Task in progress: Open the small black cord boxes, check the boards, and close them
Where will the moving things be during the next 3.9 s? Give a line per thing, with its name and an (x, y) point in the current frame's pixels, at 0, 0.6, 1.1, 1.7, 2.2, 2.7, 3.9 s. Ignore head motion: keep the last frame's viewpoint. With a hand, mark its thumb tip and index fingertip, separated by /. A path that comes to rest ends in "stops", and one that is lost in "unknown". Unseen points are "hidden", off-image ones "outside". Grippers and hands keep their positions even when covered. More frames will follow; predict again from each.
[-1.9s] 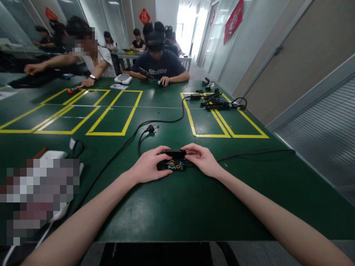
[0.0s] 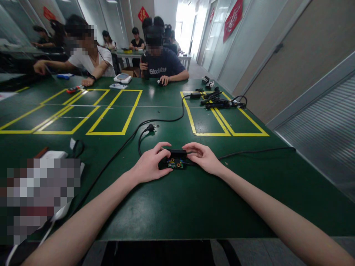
small black cord box with circuit board and power cord: (176, 164) (176, 164) (178, 164) (180, 161) (183, 160) (183, 164) (183, 166)
black plastic box lid: (177, 154) (176, 160) (178, 161) (180, 159) (183, 158) (183, 162) (183, 164)
left hand: (169, 169)/(168, 160) (170, 169)/(171, 159) (172, 168)/(175, 158) (175, 164)/(176, 158) (178, 163)/(177, 159) (177, 167)/(176, 163) (180, 170)/(175, 164)
right hand: (188, 158)/(183, 150) (186, 160)/(179, 154) (180, 168)/(174, 159) (182, 165)/(176, 155) (181, 163)/(183, 160) (179, 167)/(184, 163) (179, 173)/(183, 164)

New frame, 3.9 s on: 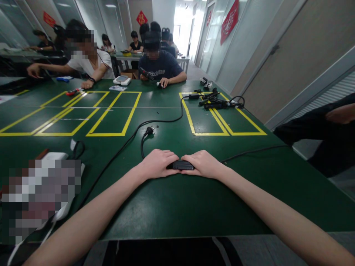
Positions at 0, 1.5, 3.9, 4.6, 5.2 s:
small black cord box with circuit board and power cord: (183, 166) (248, 116) (247, 129) (240, 131) (187, 163)
black plastic box lid: (183, 164) (248, 114) hidden hidden hidden
left hand: (180, 170)/(174, 164) (175, 160)/(182, 150) (176, 161)/(180, 159) (177, 161)/(180, 159) (183, 170)/(188, 158)
right hand: (179, 173)/(182, 164) (251, 114)/(246, 121) (242, 128)/(254, 121) (234, 133)/(239, 132) (187, 168)/(183, 161)

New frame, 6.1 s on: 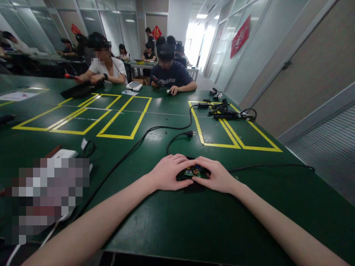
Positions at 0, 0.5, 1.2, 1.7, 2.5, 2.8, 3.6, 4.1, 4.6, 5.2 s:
left hand: (191, 182)/(196, 163) (182, 167)/(185, 165) (181, 166)/(181, 162) (180, 168)/(182, 162) (176, 173)/(176, 171) (176, 176)/(176, 174) (177, 168)/(178, 169) stops
right hand: (193, 177)/(188, 167) (194, 175)/(188, 165) (192, 172)/(187, 163) (190, 171)/(186, 163) (201, 172)/(200, 175) (201, 175)/(200, 177) (199, 175)/(198, 171) (196, 176)/(200, 172) (197, 175)/(199, 172) (199, 164)/(192, 161)

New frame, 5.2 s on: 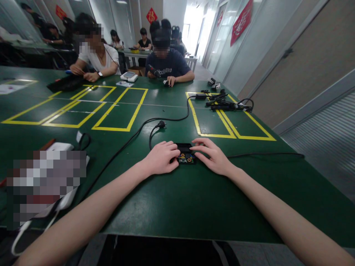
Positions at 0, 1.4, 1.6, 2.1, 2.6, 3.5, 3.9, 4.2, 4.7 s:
black plastic box lid: (185, 148) (186, 147) (186, 148) (186, 149) (189, 155) (190, 156) (190, 157) stops
left hand: (176, 159)/(174, 162) (181, 161)/(184, 153) (180, 162)/(181, 155) (181, 162)/(181, 158) (181, 160)/(180, 157) (179, 164)/(181, 159) (179, 164)/(183, 158) (180, 163)/(181, 157) (185, 166)/(180, 162)
right hand: (195, 154)/(189, 152) (195, 152)/(188, 144) (194, 152)/(188, 144) (195, 150)/(189, 146) (200, 144)/(190, 145) (189, 165)/(185, 155) (189, 164)/(183, 153) (188, 166)/(183, 156) (188, 166)/(183, 158)

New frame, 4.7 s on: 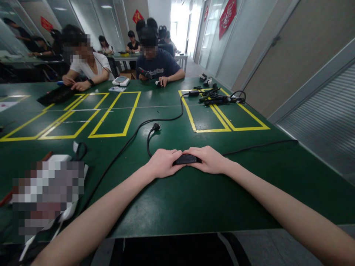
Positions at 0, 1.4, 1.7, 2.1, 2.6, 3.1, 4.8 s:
small black cord box with circuit board and power cord: (187, 160) (183, 156) (182, 157) (185, 158) (187, 158) (198, 143) (250, 128)
black plastic box lid: (187, 157) (183, 154) (182, 154) (185, 156) (187, 156) (198, 140) hidden
left hand: (184, 164)/(179, 161) (184, 159)/(180, 157) (185, 162)/(180, 154) (185, 162)/(180, 156) (187, 163)/(183, 155) (180, 154)/(184, 142) (181, 159)/(181, 162)
right hand: (187, 164)/(181, 157) (189, 161)/(179, 153) (190, 157)/(181, 151) (187, 162)/(183, 156) (186, 164)/(182, 155) (196, 150)/(191, 137) (254, 123)/(257, 118)

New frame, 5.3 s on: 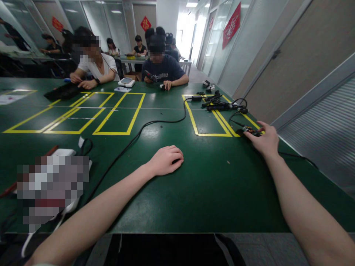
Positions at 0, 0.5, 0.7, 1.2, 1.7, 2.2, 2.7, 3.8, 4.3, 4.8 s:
small black cord box with circuit board and power cord: (251, 132) (231, 134) (223, 135) (187, 163) (186, 161) (185, 162) (184, 160) (182, 159) stops
left hand: (183, 161)/(182, 164) (182, 160)/(182, 164) (183, 160)/(183, 163) (187, 169)/(189, 156) (187, 168)/(187, 154) (186, 170)/(186, 157) (185, 167)/(184, 157) (185, 166)/(184, 154) (187, 165)/(181, 153) (175, 151)/(174, 150)

